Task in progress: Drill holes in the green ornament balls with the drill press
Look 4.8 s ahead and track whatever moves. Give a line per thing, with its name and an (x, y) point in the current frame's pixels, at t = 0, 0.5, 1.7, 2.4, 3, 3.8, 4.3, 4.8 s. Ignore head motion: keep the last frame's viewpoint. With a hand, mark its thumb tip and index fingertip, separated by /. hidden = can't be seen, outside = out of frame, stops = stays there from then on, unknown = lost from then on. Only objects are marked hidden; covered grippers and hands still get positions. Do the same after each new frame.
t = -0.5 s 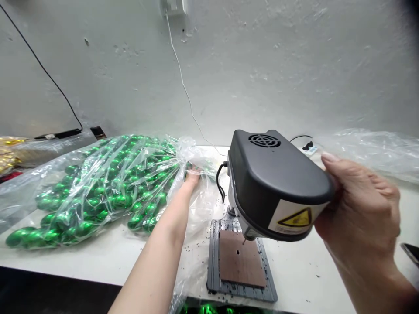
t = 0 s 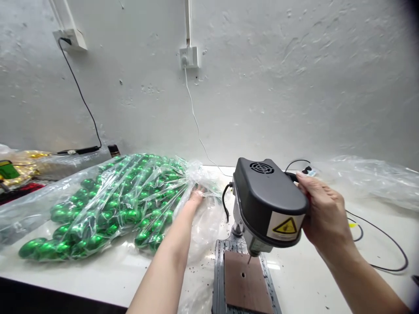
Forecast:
green ornament ball: hidden (202, 202) (243, 258) (249, 266) stops
drill press lever with red knob: (304, 199) (305, 201) (312, 213) (311, 223) (314, 226) (319, 241) (313, 256) (309, 255)
left hand: (207, 195)/(209, 189) (208, 190)/(206, 195) (248, 266)/(238, 249) (255, 281)/(246, 254) (254, 278)/(249, 252) (259, 281)/(246, 257) stops
right hand: (295, 172)/(307, 197) (299, 171)/(309, 199) (329, 164)/(312, 193) (326, 173)/(323, 208) (320, 186)/(329, 217) (327, 209)/(342, 248) (329, 269)/(343, 301) (317, 271)/(338, 307)

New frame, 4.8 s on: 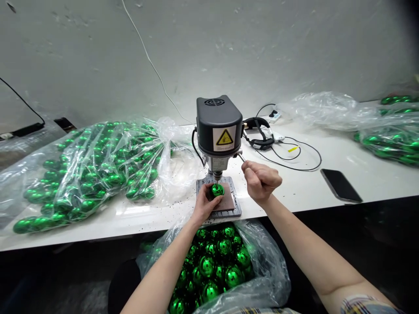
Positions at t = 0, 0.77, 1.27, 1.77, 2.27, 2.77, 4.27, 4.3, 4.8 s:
green ornament ball: hidden hidden hidden (179, 170) (208, 195) (215, 192) (218, 190) stops
drill press lever with red knob: (244, 162) (246, 134) (244, 130) (244, 131) (245, 139) (245, 139) (246, 144) (247, 144) (245, 159)
left hand: (223, 196)/(214, 185) (184, 171)/(188, 170) (178, 147)/(177, 146) (177, 166)/(181, 164) (212, 202)/(206, 188) (217, 199)/(214, 186) (223, 196)/(216, 185) stops
right hand: (246, 169)/(258, 185) (245, 107)/(252, 130) (243, 106)/(249, 131) (244, 107)/(251, 131) (250, 99)/(253, 129) (251, 98)/(253, 128) (252, 114)/(259, 141) (252, 117)/(259, 143) (251, 162)/(260, 180)

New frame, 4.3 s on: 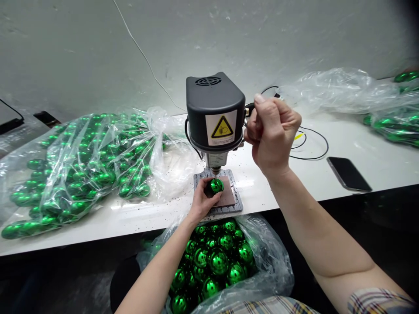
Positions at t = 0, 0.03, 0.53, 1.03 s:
drill press lever with red knob: (249, 134) (249, 134) (247, 153) (248, 147)
right hand: (257, 93)/(265, 130) (257, 97)/(264, 133) (255, 158)/(265, 177) (256, 132)/(261, 160)

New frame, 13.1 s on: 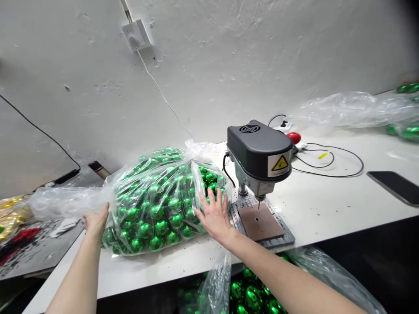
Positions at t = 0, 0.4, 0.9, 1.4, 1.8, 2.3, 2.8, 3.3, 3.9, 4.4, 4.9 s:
green ornament ball: hidden hidden hidden hidden hidden hidden hidden (234, 228) (250, 214) (257, 211) (260, 213)
right hand: (195, 212)/(199, 195) (198, 218)/(202, 200) (214, 203)/(224, 189) (203, 219)/(222, 199) (296, 191)/(283, 189) (277, 129)/(284, 142) (275, 122)/(287, 140) (275, 124)/(288, 142) (285, 111)/(277, 130) (279, 118)/(284, 120) (280, 113)/(285, 124)

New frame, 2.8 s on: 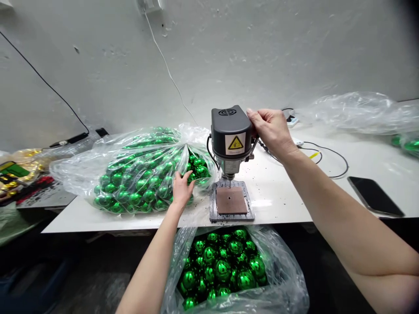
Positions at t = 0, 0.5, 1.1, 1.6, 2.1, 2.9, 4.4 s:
green ornament ball: hidden (201, 198) (221, 191) (228, 191) (231, 193) (230, 194) hidden
drill press lever with red knob: (257, 134) (257, 137) (259, 133) (259, 134) (258, 135) (257, 159) (256, 144)
left hand: (193, 182)/(191, 173) (195, 192)/(202, 193) (222, 193)/(217, 186) (231, 198)/(225, 186) (235, 199)/(228, 187) (235, 199)/(229, 186) (205, 171)/(200, 166)
right hand: (247, 109)/(254, 129) (246, 111)/(256, 130) (258, 100)/(251, 118) (251, 106)/(256, 109) (251, 101)/(256, 113) (273, 144)/(274, 173) (256, 112)/(264, 134)

